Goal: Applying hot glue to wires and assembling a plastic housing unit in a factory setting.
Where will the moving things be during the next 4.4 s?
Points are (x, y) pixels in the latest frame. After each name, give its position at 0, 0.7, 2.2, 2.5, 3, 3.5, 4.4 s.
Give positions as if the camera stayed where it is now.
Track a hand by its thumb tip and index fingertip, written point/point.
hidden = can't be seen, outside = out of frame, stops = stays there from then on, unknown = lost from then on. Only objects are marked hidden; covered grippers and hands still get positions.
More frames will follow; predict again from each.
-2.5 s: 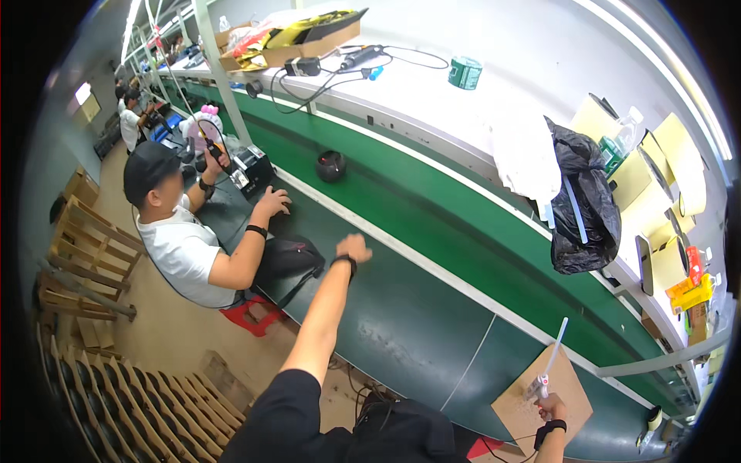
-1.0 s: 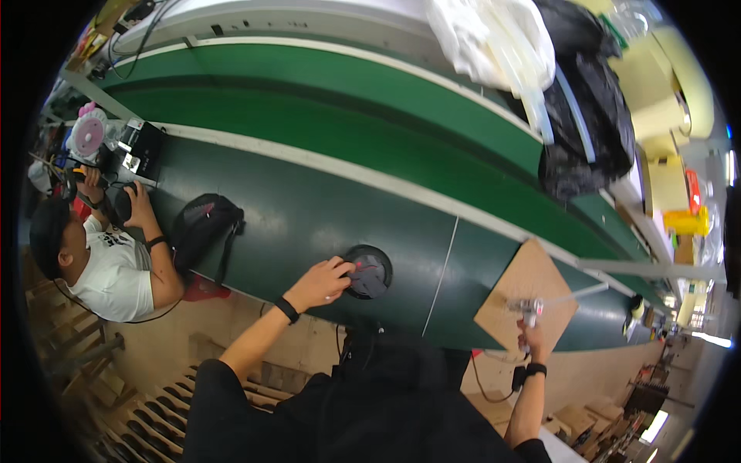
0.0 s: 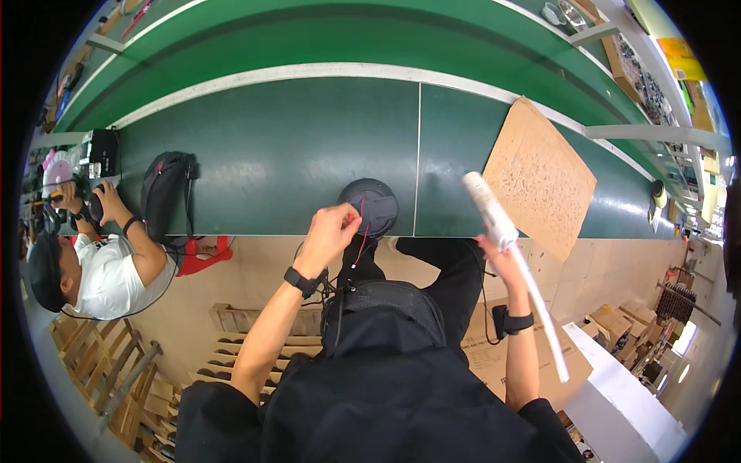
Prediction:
white hot glue gun: (492, 213) (396, 241) (401, 233) (401, 232) (412, 233) (419, 244) (410, 241)
round black plastic housing with red wire: (368, 208) (366, 207) (360, 208) (360, 207) (359, 200) stops
left hand: (359, 219)/(355, 213) (365, 168)/(362, 168) (355, 190)/(352, 191) (354, 230)/(352, 226) (350, 208)/(339, 189) (360, 196)/(358, 192) (364, 186)/(363, 181)
right hand: (480, 238)/(486, 228) (411, 260)/(412, 244) (414, 256)/(418, 244) (416, 253)/(421, 245) (421, 253)/(424, 246) (433, 264)/(431, 243) (430, 256)/(432, 245)

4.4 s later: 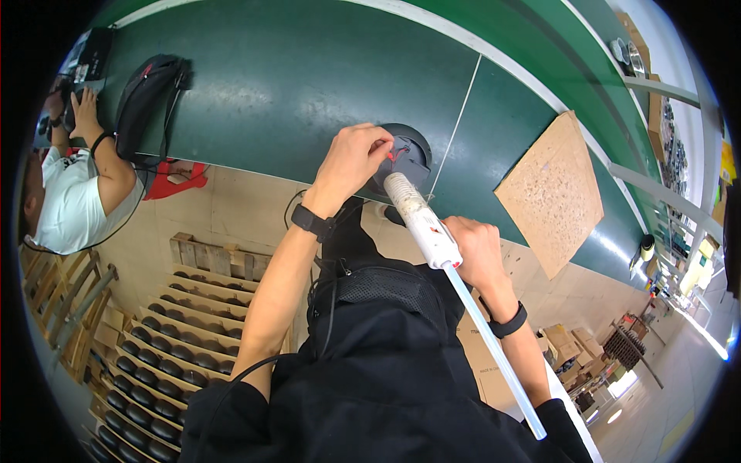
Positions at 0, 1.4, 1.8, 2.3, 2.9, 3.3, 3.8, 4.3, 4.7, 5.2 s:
white hot glue gun: (423, 221) (440, 216) (442, 214) (442, 212) (437, 213) (436, 219) (432, 232) (428, 239) stops
left hand: (388, 145)/(387, 138) (355, 193)/(362, 186) (354, 191)/(361, 184) (355, 190)/(360, 182) (356, 189)/(361, 182) (358, 174)/(361, 169) (368, 165)/(366, 157) stops
right hand: (441, 244)/(446, 232) (447, 232)/(453, 225) (453, 230)/(460, 225) (454, 231)/(459, 219) (453, 236)/(461, 223) (453, 244)/(460, 231) (443, 250)/(444, 235) (438, 257)/(444, 245) (442, 258)/(448, 247) (441, 258)/(450, 250)

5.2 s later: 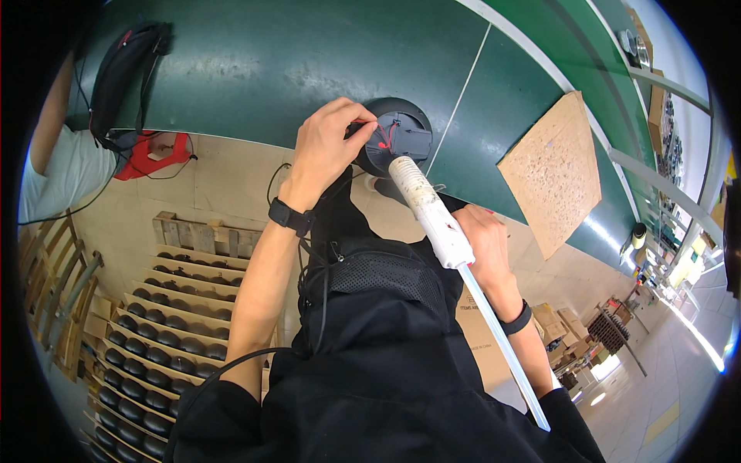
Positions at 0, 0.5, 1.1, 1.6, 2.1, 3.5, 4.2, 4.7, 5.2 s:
white hot glue gun: (431, 213) (430, 213) (431, 213) (430, 220) (429, 215) (443, 204) (445, 197) (440, 199) (452, 207)
left hand: (368, 126)/(368, 119) (367, 127)/(366, 120) (373, 201)/(377, 193) (372, 197)/(374, 190) (371, 199)/(376, 192) (352, 152)/(353, 137) (487, 299)/(513, 284) (465, 282)/(486, 272) (371, 185)/(371, 169)

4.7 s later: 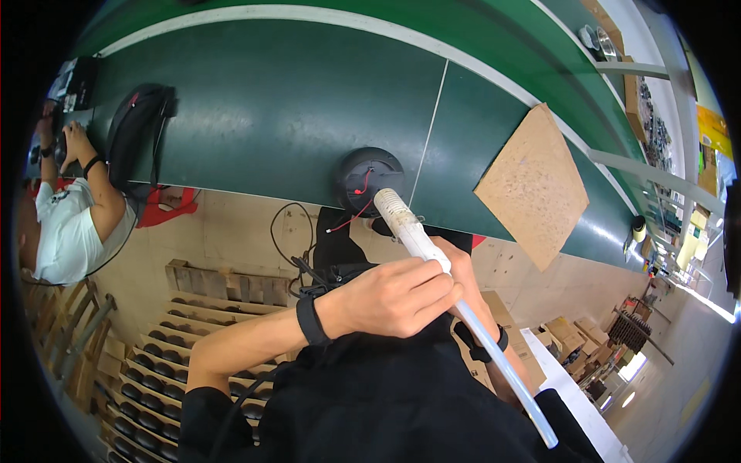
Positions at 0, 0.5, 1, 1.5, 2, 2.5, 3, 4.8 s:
white hot glue gun: (409, 229) (429, 235) (423, 236) (421, 239) (421, 237) (425, 224) (510, 221) hidden
round black plastic housing with red wire: (370, 182) (370, 182) (368, 182) (369, 182) (369, 181) (365, 180) (380, 181) outside
left hand: (436, 296)/(451, 285) (354, 225)/(351, 212) (362, 235)/(367, 225) (362, 232)/(363, 224) (362, 232)/(363, 223) (334, 226)/(324, 175) (384, 213)/(362, 149) outside
right hand: (419, 271)/(417, 249) (426, 258)/(421, 249) (421, 259)/(420, 249) (425, 261)/(424, 251) (428, 260)/(429, 252) (425, 248)/(429, 238) (499, 252)/(501, 233) (147, 190)/(147, 176)

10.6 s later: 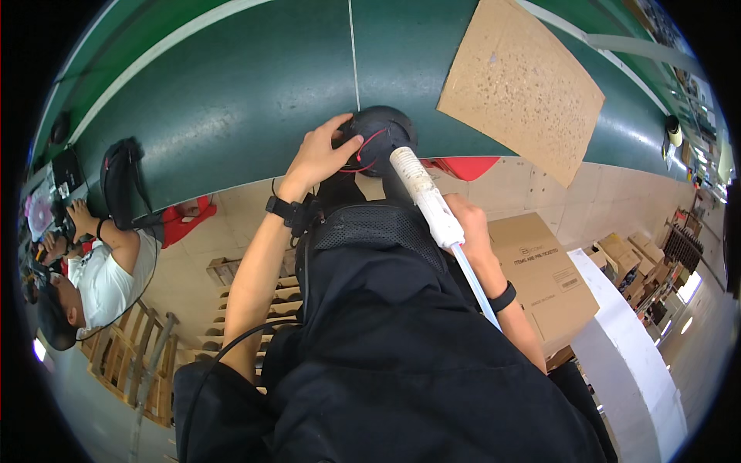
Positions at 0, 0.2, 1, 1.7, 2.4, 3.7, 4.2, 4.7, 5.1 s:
white hot glue gun: (426, 198) (430, 194) (418, 186) (426, 181) (434, 171) hidden hidden hidden hidden
round black plastic housing with red wire: (380, 140) (381, 128) (385, 126) (383, 127) (380, 128) outside outside outside outside
left hand: (359, 141)/(348, 119) (352, 138)/(336, 137) (385, 107)/(372, 121) (349, 138)/(344, 138) (307, 127)/(321, 111) outside outside outside outside
right hand: (434, 222)/(440, 208) (437, 219)/(442, 202) (432, 207)/(440, 196) (443, 200)/(457, 197) (459, 199)/(454, 183) (425, 56)/(411, 45) (377, 64)/(368, 52) (372, 93)/(361, 69) (391, 93)/(380, 76)

